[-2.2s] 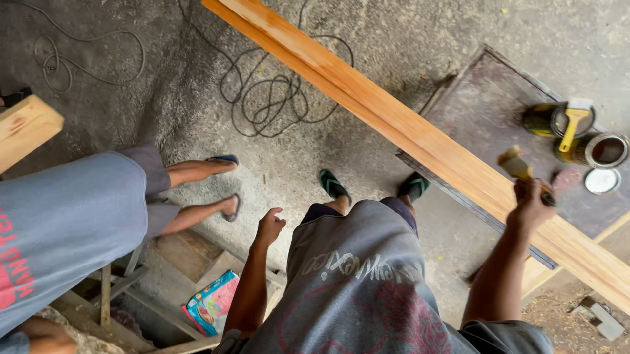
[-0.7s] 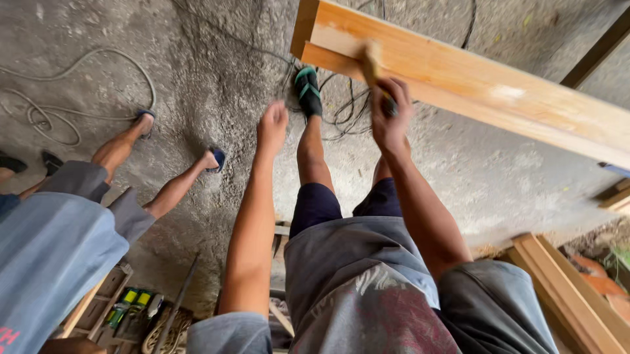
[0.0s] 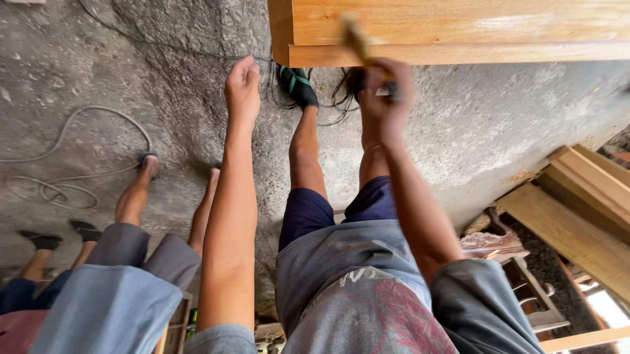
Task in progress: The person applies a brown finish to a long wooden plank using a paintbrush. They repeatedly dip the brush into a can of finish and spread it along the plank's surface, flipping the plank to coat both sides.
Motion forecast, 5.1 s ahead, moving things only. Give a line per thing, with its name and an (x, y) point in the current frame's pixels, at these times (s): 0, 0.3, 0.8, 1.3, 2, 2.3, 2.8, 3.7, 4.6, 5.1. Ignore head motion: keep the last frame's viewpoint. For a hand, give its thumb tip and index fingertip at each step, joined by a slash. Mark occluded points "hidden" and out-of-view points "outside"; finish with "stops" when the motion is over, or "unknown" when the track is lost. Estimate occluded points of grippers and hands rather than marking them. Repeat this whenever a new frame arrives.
long wooden plank: (463, 28) (444, 48) (443, 50) (504, 62) (533, 68) (510, 65) (521, 53) outside outside outside
paintbrush with black-tipped yellow handle: (367, 57) (307, 74) (561, 83) (598, 92) (533, 186) (525, 200) (520, 216) (524, 226) outside outside
left hand: (254, 65)/(251, 56) (260, 52)/(261, 39) (292, 34)/(289, 31) (298, 36)/(292, 29) (339, 39)/(325, 50) (340, 25)/(327, 53) (378, 13)/(366, 40) (443, 73)/(422, 44) outside outside
right hand: (381, 66)/(381, 59) (315, 106)/(316, 87) (561, 84)/(564, 78) (599, 107)/(616, 100) (535, 191)/(537, 189) (526, 205)/(528, 202) (516, 219)/(521, 218) (532, 228)/(531, 225) outside outside

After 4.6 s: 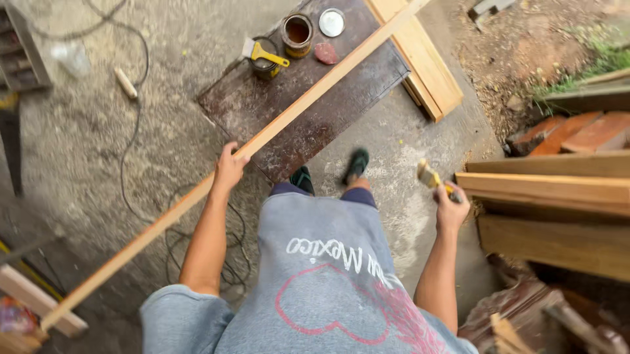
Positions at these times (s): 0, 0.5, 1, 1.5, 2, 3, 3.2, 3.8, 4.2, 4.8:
long wooden plank: (276, 124) (313, 102) (314, 99) (311, 95) (311, 93) (338, 71) (340, 54) (364, 39) (377, 36) (381, 39)
paintbrush with black-tipped yellow handle: (435, 181) (349, 21) (296, 24) (291, 21) (289, 20) (394, 6) outside outside outside hidden
left hand: (248, 159)/(236, 147) (305, 114)/(288, 107) (310, 101)/(291, 94) (310, 97)/(291, 88) (308, 97)/(291, 90) (296, 78)/(277, 73) (334, 61)/(326, 43) (360, 34)/(358, 31) stops
right hand: (440, 188)/(445, 183) (355, 19)/(356, 17) (298, 22)/(296, 18) (294, 18)/(293, 16) (292, 19)/(291, 15) (405, 3)/(405, 4) outside outside outside outside

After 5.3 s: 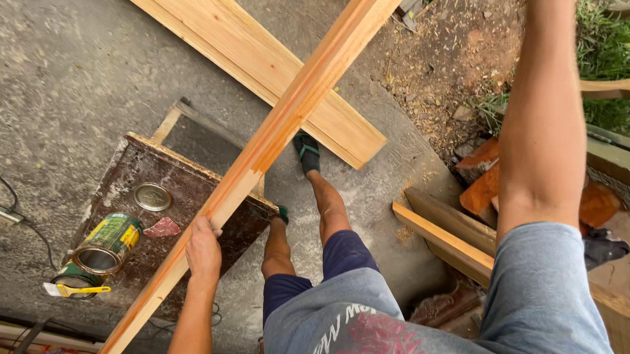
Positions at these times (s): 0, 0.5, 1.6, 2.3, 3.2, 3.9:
long wooden plank: (251, 167) (235, 181) (194, 215) (192, 215) (150, 277) (156, 270)
paintbrush with black-tipped yellow handle: hidden (440, 24) (198, 244) (163, 277) (186, 278) (227, 249)
left hand: (214, 227)/(206, 225) (213, 227)/(208, 224) (167, 286)/(135, 281) (168, 288)/(138, 281) (135, 315)/(123, 312) (139, 302)/(133, 307)
right hand: outside/(457, 3) (400, 40)/(397, 42) (207, 256)/(202, 251) (191, 290)/(175, 283) (192, 284)/(191, 279) (230, 251)/(227, 250)

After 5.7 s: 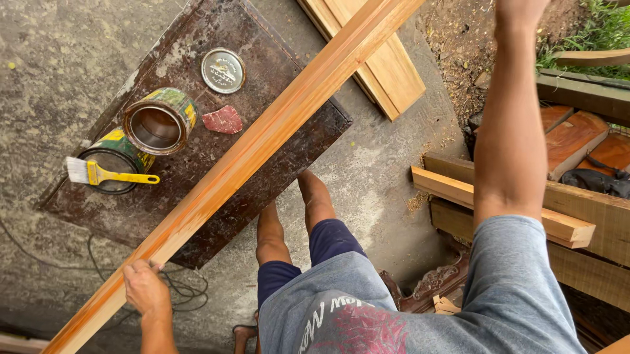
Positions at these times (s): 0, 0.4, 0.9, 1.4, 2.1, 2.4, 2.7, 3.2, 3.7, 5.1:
long wooden plank: (251, 149) (242, 154) (231, 165) (188, 213) (182, 219) (181, 219) (166, 254) (191, 139) stops
paintbrush with black-tipped yellow handle: hidden (360, 89) (243, 92) (133, 153) (151, 122) (176, 120) (200, 201) (134, 300) outside outside
left hand: (155, 262)/(149, 267) (157, 261)/(150, 265) (143, 257)/(140, 257) (146, 264)/(143, 264) (146, 264)/(143, 264) (144, 267)/(140, 265) (166, 294)/(143, 294) outside outside outside
right hand: outside (365, 93)/(367, 94) (256, 93)/(255, 84) (129, 150)/(126, 146) (145, 112)/(149, 112) (161, 105)/(167, 102) (199, 202)/(206, 194) (142, 303)/(142, 297) outside outside

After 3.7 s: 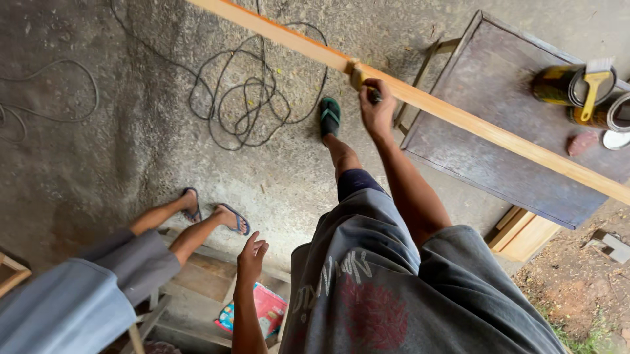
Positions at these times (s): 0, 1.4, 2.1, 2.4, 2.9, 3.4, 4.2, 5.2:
long wooden plank: (433, 106) (433, 106) outside outside (233, 11) (260, 38) (296, 68) (331, 99)
paintbrush with black-tipped yellow handle: (361, 81) outside outside outside outside (245, 36) (242, 50) (392, 158)
left hand: (266, 243)/(257, 231) (98, 7)/outside outside outside outside outside outside (233, 33)/(242, 9)
right hand: (365, 87)/(368, 83) outside outside outside outside (241, 38)/(243, 36) (250, 68)/(254, 63) (382, 152)/(383, 154)

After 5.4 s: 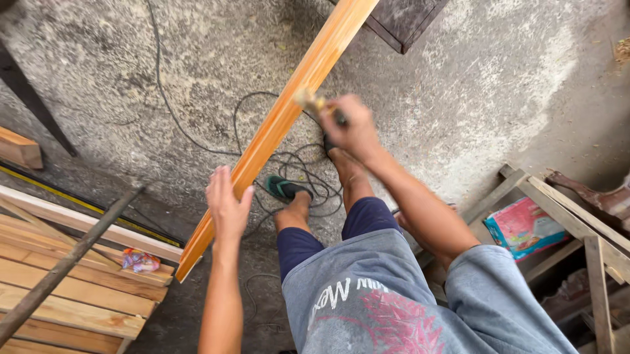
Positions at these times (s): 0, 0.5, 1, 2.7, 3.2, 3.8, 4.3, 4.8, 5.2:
long wooden plank: (287, 108) (324, 51) (350, 27) outside outside hidden hidden outside outside
paintbrush with black-tipped yellow handle: (319, 106) (304, 102) (368, 44) outside outside outside outside outside outside
left hand: (250, 189)/(224, 167) (278, 147)/(263, 130) (282, 144)/(270, 130) (334, 68)/(316, 35) outside outside outside outside (303, 19)/(279, 11)
right hand: (332, 99)/(337, 96) (314, 122)/(313, 111) (382, 43)/(386, 31) outside outside outside outside outside outside

